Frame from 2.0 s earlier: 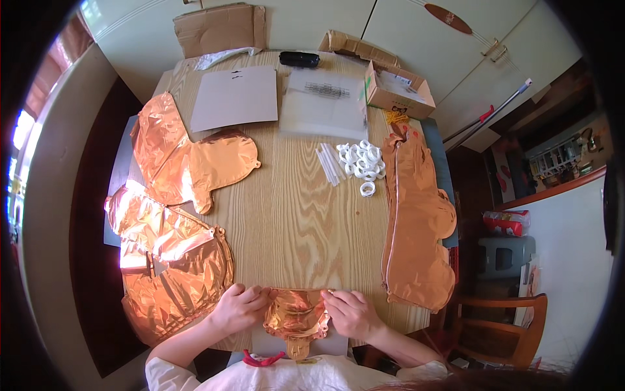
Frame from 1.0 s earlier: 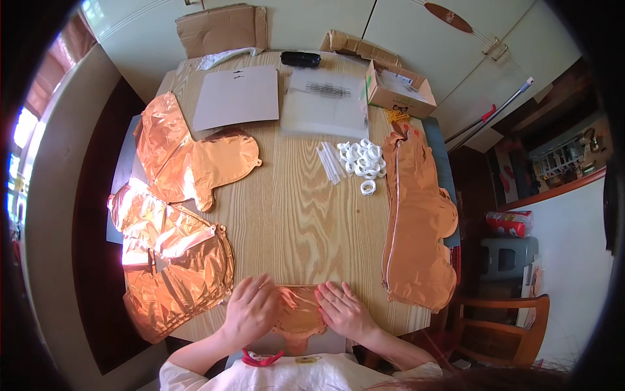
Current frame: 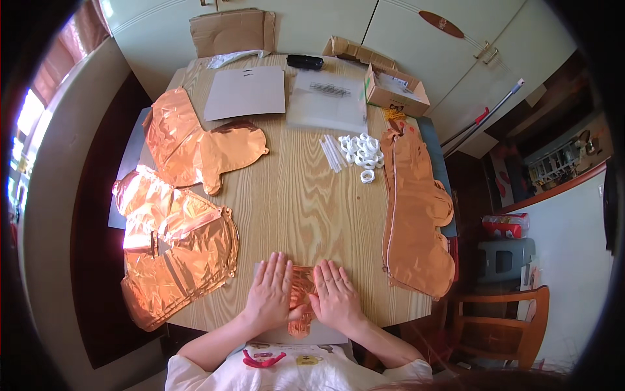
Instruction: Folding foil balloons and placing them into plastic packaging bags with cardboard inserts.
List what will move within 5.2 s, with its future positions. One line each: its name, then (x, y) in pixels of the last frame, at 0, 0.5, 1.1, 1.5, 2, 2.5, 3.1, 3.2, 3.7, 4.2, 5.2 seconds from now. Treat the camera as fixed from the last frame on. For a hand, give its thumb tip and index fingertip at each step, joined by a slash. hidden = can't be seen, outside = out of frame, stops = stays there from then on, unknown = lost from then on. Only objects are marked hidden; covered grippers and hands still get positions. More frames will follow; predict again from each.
folded copper foil balloon: (302, 293) (297, 290) (306, 291) (304, 289) (303, 290) (303, 289) (304, 289) (304, 289) (302, 275) (304, 276) (295, 274)
cardboard insert printed FALL: (301, 306) (302, 311) (294, 321) (294, 321) (294, 321) (294, 321) (294, 321) (294, 321) (294, 321) (300, 305) (300, 294)
left hand: (306, 306)/(286, 261) (293, 291)/(279, 249) (307, 308)/(315, 262) (305, 301)/(315, 260) unknown
right hand: (310, 296)/(318, 266) (300, 315)/(321, 262) (299, 328)/(303, 294) (304, 302)/(307, 293) (304, 309)/(304, 300) (304, 308)/(305, 302) (303, 316)/(304, 307) (300, 327)/(304, 310) (297, 330)/(305, 300) (319, 267)/(315, 252) (311, 293)/(315, 251)

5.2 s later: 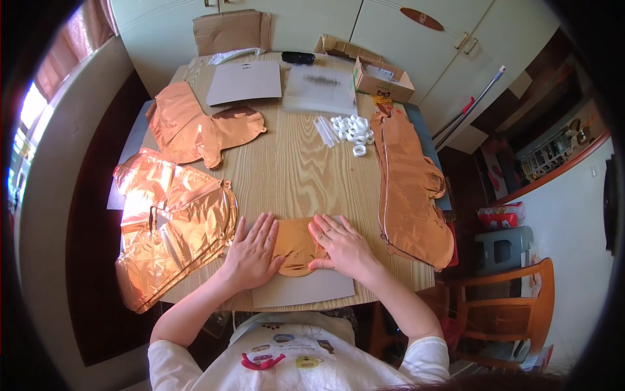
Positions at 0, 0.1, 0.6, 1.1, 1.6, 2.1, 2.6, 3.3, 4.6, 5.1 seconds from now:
folded copper foil balloon: (294, 246) (294, 246) (299, 246) (299, 244) (295, 253) (291, 272) (244, 264) (252, 265) (292, 257) (293, 257)
cardboard insert printed FALL: (300, 264) (300, 264) (300, 262) (300, 262) (342, 315) (385, 236) (365, 218) (324, 261) (299, 260) (300, 260)
right hand: (310, 267)/(313, 223) (310, 266)/(314, 222) (310, 262)/(314, 220) (308, 303)/(307, 290) (384, 329)/(387, 328) (422, 244)/(421, 231) (403, 247)/(408, 230) (351, 278)/(349, 256) (308, 279)/(312, 224) (310, 283)/(313, 225)

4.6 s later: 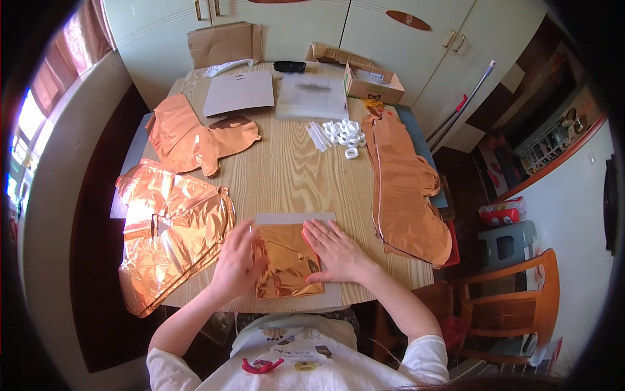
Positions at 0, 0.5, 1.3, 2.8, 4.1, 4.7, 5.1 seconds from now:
folded copper foil balloon: (288, 260) (289, 259) (299, 252) (303, 251) stops
cardboard insert printed FALL: (296, 263) (296, 263) (306, 252) stops
left hand: (266, 260)/(255, 225) (285, 286)/(274, 232) (282, 269)/(266, 216) unknown
right hand: (305, 281)/(307, 227) (308, 285)/(308, 228) (323, 273)/(313, 215) (327, 300)/(330, 282) (313, 311)/(323, 285) (306, 311)/(319, 284) (302, 312)/(314, 284)

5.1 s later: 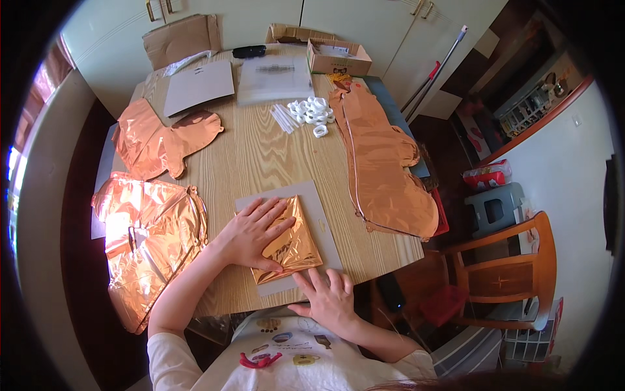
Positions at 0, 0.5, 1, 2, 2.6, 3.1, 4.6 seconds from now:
left hand: (282, 269)/(292, 215) (280, 274)/(292, 216) (279, 276)/(294, 218) (276, 280)/(304, 240) (275, 282)/(299, 222) unknown
right hand: (291, 303)/(299, 273) (304, 307)/(314, 273) (296, 301)/(307, 272) (309, 304)/(313, 269) (303, 270)/(312, 264) (309, 271)/(296, 234) (321, 278)/(294, 208)

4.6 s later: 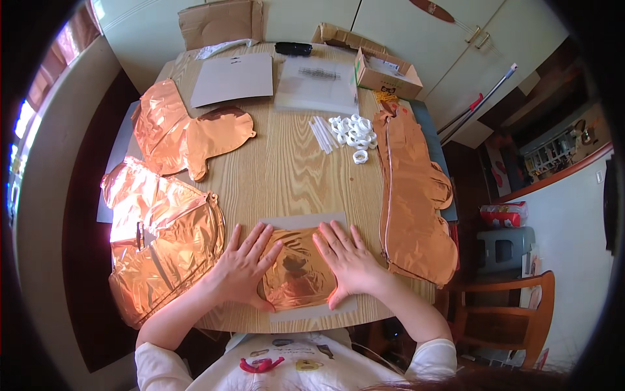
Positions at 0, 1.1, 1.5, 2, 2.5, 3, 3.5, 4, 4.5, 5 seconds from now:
left hand: (273, 309)/(278, 239) (303, 322)/(323, 281) stops
right hand: (332, 306)/(319, 233) (326, 306)/(322, 262) (326, 318)/(323, 305) (320, 321)/(322, 304) (316, 322)/(319, 304) (314, 324)/(318, 304) (304, 328)/(317, 302) (302, 329)/(320, 302) (311, 327)/(330, 302) (316, 324)/(334, 296)

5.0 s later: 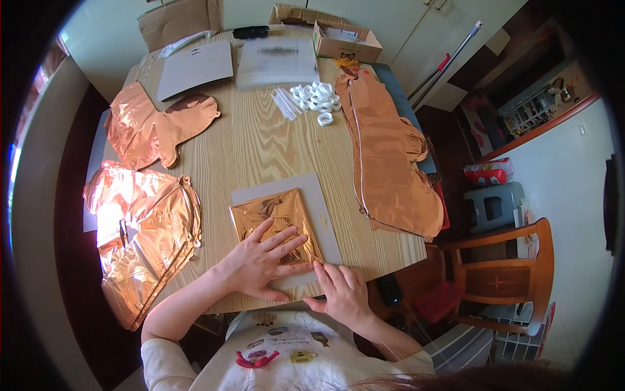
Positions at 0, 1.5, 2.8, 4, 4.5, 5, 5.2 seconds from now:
folded copper foil balloon: (275, 234) (277, 235) (275, 241) (246, 269) (210, 245) (228, 251) (250, 268)
cardboard insert printed FALL: (286, 232) (286, 232) (277, 241) (244, 268) (209, 239) (229, 249) (251, 268)
clear plastic packaging bag: (278, 61) (278, 61) (278, 61) (278, 61) (277, 64) (267, 58) (271, 141)
left hand: (289, 301)/(312, 264) (291, 301)/(312, 268) (295, 265)/(278, 223) (251, 314)/(250, 298) (227, 287)/(234, 287) (239, 294)/(241, 287) (250, 315)/(253, 301)
right hand: (306, 296)/(319, 263) (320, 268)/(296, 196) (280, 217)/(271, 193) (270, 92)/(269, 78) (278, 69)/(279, 60) (269, 63)/(273, 48) (262, 160)/(249, 126)

